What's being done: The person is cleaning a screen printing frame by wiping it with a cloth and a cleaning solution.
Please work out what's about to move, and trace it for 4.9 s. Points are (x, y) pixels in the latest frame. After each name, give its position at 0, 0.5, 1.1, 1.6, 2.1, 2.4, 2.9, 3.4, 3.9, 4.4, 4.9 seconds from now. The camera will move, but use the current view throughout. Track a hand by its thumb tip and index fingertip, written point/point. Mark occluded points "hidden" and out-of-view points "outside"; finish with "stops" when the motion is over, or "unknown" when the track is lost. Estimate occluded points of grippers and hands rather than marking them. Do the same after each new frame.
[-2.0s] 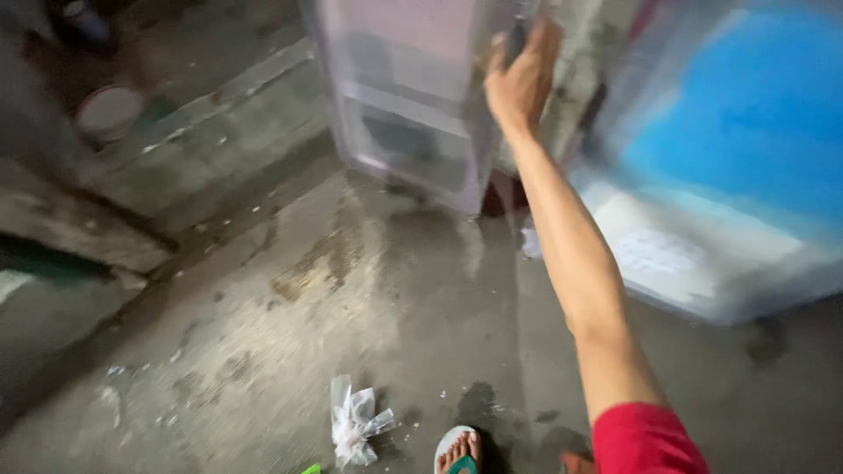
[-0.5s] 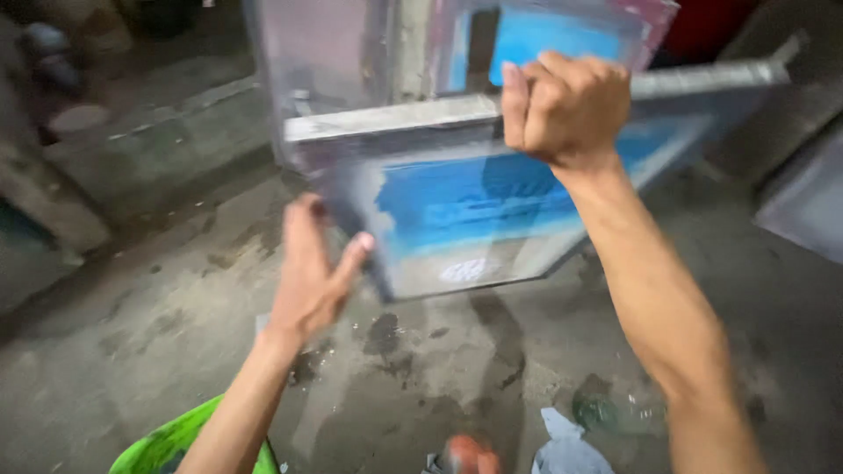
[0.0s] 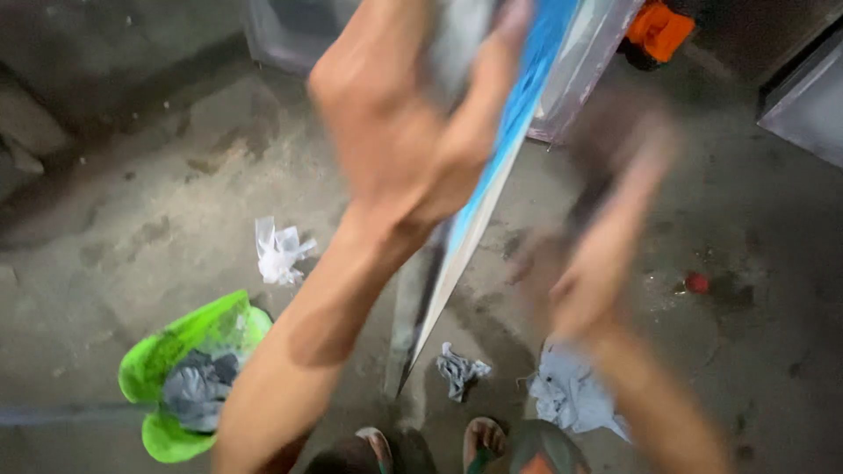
metal screen printing frame with blue and white mesh: (474, 184) (597, 204) (421, 320) (414, 321) (427, 318) (439, 306) stops
small gray cloth rag: hidden hidden (586, 371) (593, 377) (587, 383) (606, 387) (592, 337) (489, 331) (435, 333) (437, 374) (439, 367)
small gray cloth rag: hidden hidden hidden hidden hidden (607, 403) (591, 350) (482, 330) (425, 327) (357, 362) (288, 317)
left hand: (506, 24)/(455, 49) (505, 117)/(481, 62) (317, 384)/(314, 412) (323, 384)/(317, 396) (360, 370)/(345, 350) (446, 353)/(447, 347) (572, 333)/(584, 303) (481, 339)/(485, 321) (445, 338)/(429, 319) (341, 349)/(337, 340) (268, 318)/(257, 323)
right hand: (520, 249)/(620, 144) (596, 329)/(657, 277) (530, 368)/(527, 347) (582, 389)/(587, 374) (582, 382)/(583, 377) (618, 381)/(615, 381) (580, 339)/(590, 343) (502, 337)/(510, 326) (428, 357)/(445, 336) (468, 371)/(472, 366) (630, 317)/(703, 340)

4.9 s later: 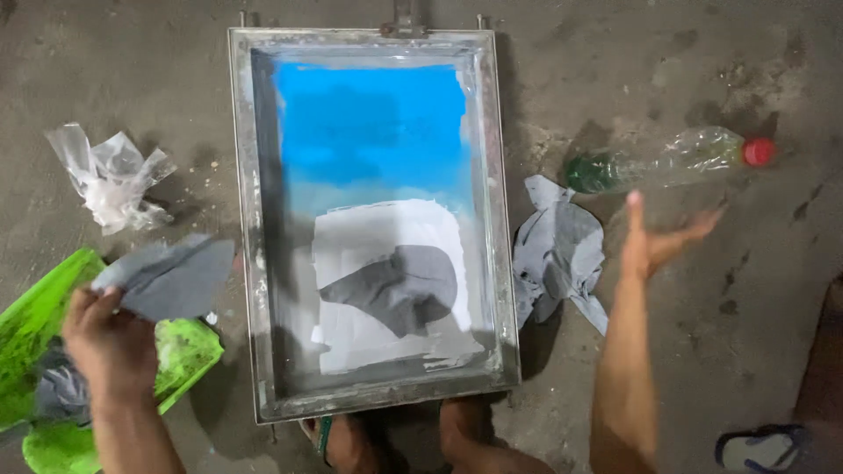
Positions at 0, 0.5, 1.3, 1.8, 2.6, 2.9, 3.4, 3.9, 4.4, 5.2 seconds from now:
metal screen printing frame with blue and white mesh: (377, 217) (377, 217) (377, 217) (377, 217) (373, 211) (374, 207) (378, 205) (378, 205) (362, 201) (384, 203)
small gray cloth rag: (169, 276) (226, 277) (163, 258) (211, 260) stops
clear plastic bottle with red cap: (665, 161) (644, 178) (514, 274) (564, 328) (461, 232) (544, 252) (500, 367) (632, 245) (605, 167) (605, 167)
left hand: (128, 295)/(108, 313) (206, 291)/(197, 295) (126, 284)/(117, 282) (226, 313)/(202, 304) (246, 331)/(238, 325) (249, 331)/(242, 323) (255, 322)/(255, 323) (255, 316)/(254, 323) (249, 323)/(249, 335) (266, 314)/(261, 330)
right hand: (634, 190)/(726, 213) (623, 165)/(671, 142) (445, 300)/(429, 265) (496, 328)/(479, 292) (393, 212)/(393, 208) (480, 232)/(478, 218) (452, 356)/(437, 336) (626, 247)/(688, 205) (695, 146)/(790, 169) (378, 345)/(387, 296)

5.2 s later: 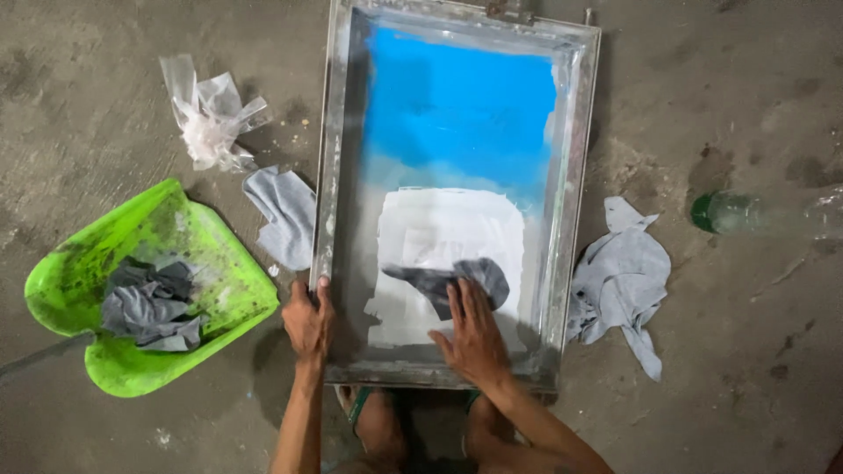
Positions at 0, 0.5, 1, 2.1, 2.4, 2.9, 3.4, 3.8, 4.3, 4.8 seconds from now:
small gray cloth rag: (454, 283) (515, 238) (394, 210) (502, 291) (492, 281) (476, 217) (389, 278) (389, 245) (446, 279) (482, 332)
left hand: (322, 279)/(311, 293) (321, 280)/(314, 291) (311, 281)/(315, 285) (319, 281)/(313, 289) (325, 280)/(314, 285) (327, 280)/(318, 281) (329, 282)/(315, 285) (332, 283)/(317, 284) (331, 281)/(321, 284) (333, 277)/(319, 277)
right hand: (427, 334)/(446, 289) (476, 249)/(533, 217) (380, 282)/(370, 222) (523, 289)/(527, 249) (442, 303)/(482, 272) (446, 250)/(461, 212) (375, 311)/(371, 263) (372, 303)/(369, 249) (433, 336)/(426, 274) (483, 396)/(477, 340)

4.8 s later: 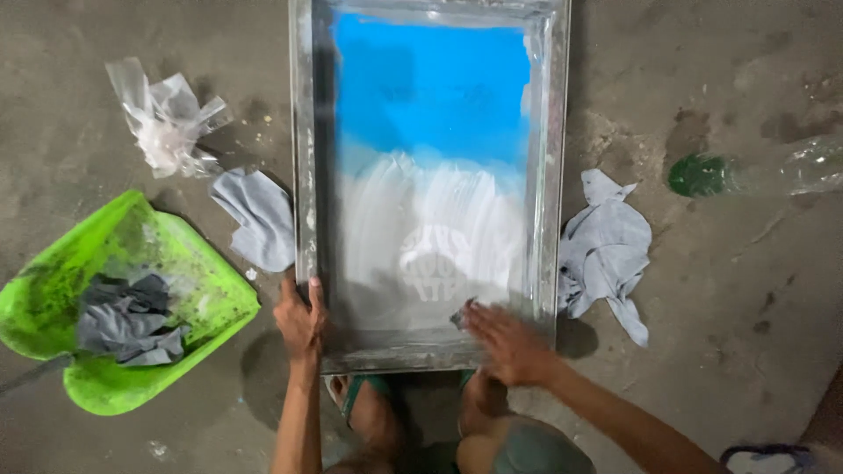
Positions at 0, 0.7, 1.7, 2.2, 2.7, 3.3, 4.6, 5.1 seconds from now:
metal screen printing frame with blue and white mesh: (431, 178) (429, 182) (438, 178) (436, 214) (444, 213) stops
small gray cloth rag: (468, 316) (508, 334) (479, 173) (493, 106) (415, 104) (401, 125) (382, 181) (459, 66)
left hand: (311, 275)/(297, 276) (306, 276)/(298, 280) (307, 282)/(309, 289) (303, 314)/(304, 328) (308, 318)/(310, 327) (311, 320)/(311, 328) (314, 319)/(314, 323) (313, 320)/(314, 331)
right hand: (472, 379)/(462, 325) (515, 353)/(503, 344) (473, 180)/(479, 178) (481, 127)/(478, 105) (421, 127)/(402, 115) (404, 140)/(390, 136) (384, 173)/(372, 170) (465, 82)/(449, 82)

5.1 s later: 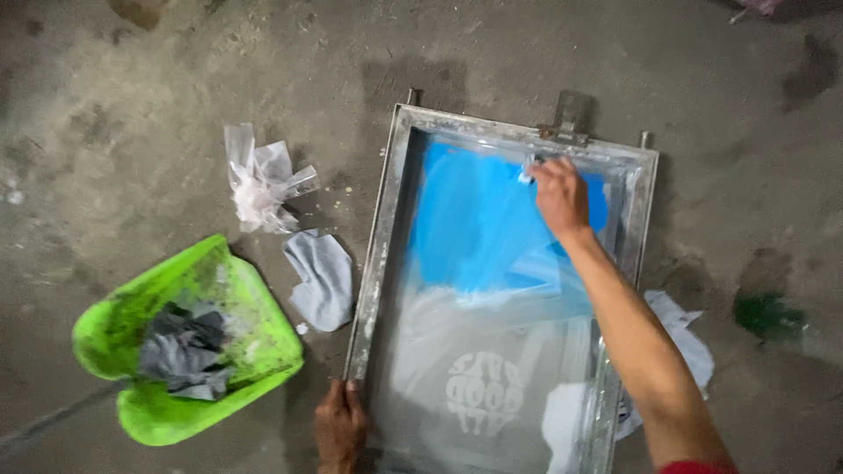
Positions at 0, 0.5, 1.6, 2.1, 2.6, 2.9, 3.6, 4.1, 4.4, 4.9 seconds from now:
metal screen printing frame with blue and white mesh: (498, 303) (489, 309) (497, 307) (498, 317) (489, 316) (489, 316) (481, 316) (496, 327) (475, 347) (475, 347)
small gray cloth rag: (533, 171) (550, 296) (456, 303) (201, 343) stops
small gray cloth rag: (320, 279) (320, 279) (320, 279) (324, 275) (355, 316) (474, 380) (489, 333) stops
clear plastic bottle with red cap: (793, 323) (793, 323) (793, 323) (793, 323) (793, 323) (793, 323) (793, 323) (644, 372) (597, 412) (536, 473)
left hand: (349, 389)/(347, 399) (343, 386)/(342, 393) (353, 384)/(352, 393) (345, 383)/(348, 392) (341, 353)/(338, 336) (460, 382)/(448, 372) (370, 361)/(349, 351) (363, 382)/(347, 372) (448, 419)/(458, 377) (505, 403)/(519, 393)
right hand: (538, 189)/(523, 186) (574, 304)/(555, 288) (453, 304)/(451, 291) (331, 266)/(341, 251) (362, 342)/(366, 329) (494, 373)/(503, 374) (832, 288)/outside (621, 411)/(663, 344) (568, 469)/(598, 387) outside/(536, 426)

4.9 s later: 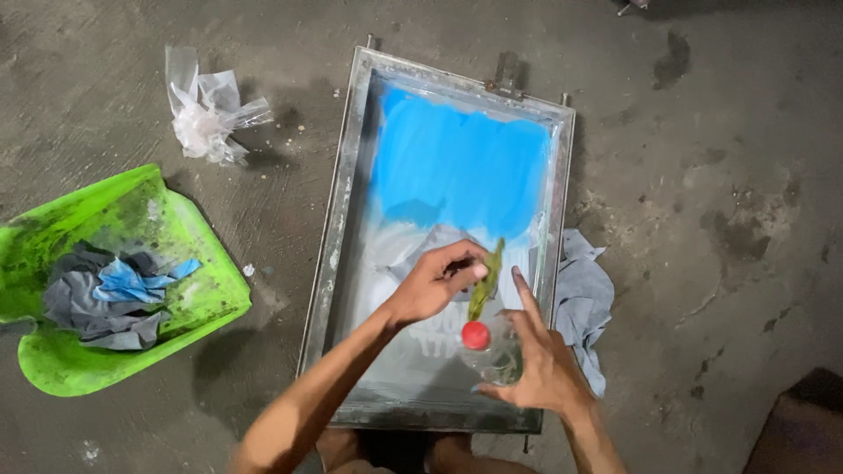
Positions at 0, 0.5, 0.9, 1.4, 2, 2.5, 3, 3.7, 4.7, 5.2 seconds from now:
clear plastic bottle with red cap: (501, 355) (512, 343) (576, 321) (574, 268) (593, 279) (622, 160) (607, 108) (643, 318) (707, 263) (702, 227)
left hand: (484, 267)/(492, 264) (454, 241)/(463, 242) (320, 284)/(314, 279) (325, 302)/(316, 300) (337, 290)/(316, 305) (334, 304)/(320, 298) (340, 306)/(316, 315) (329, 301)/(312, 309) (325, 296)/(306, 319) (331, 295)/(311, 310)
right hand: (473, 391)/(502, 307) (489, 374)/(508, 302) (542, 346)/(547, 319) (522, 278)/(521, 237) (529, 275)/(532, 256) (537, 188)/(543, 156) (523, 146)/(522, 82) (573, 299)/(574, 281) (680, 264)/(769, 261) (688, 245)/(723, 265)

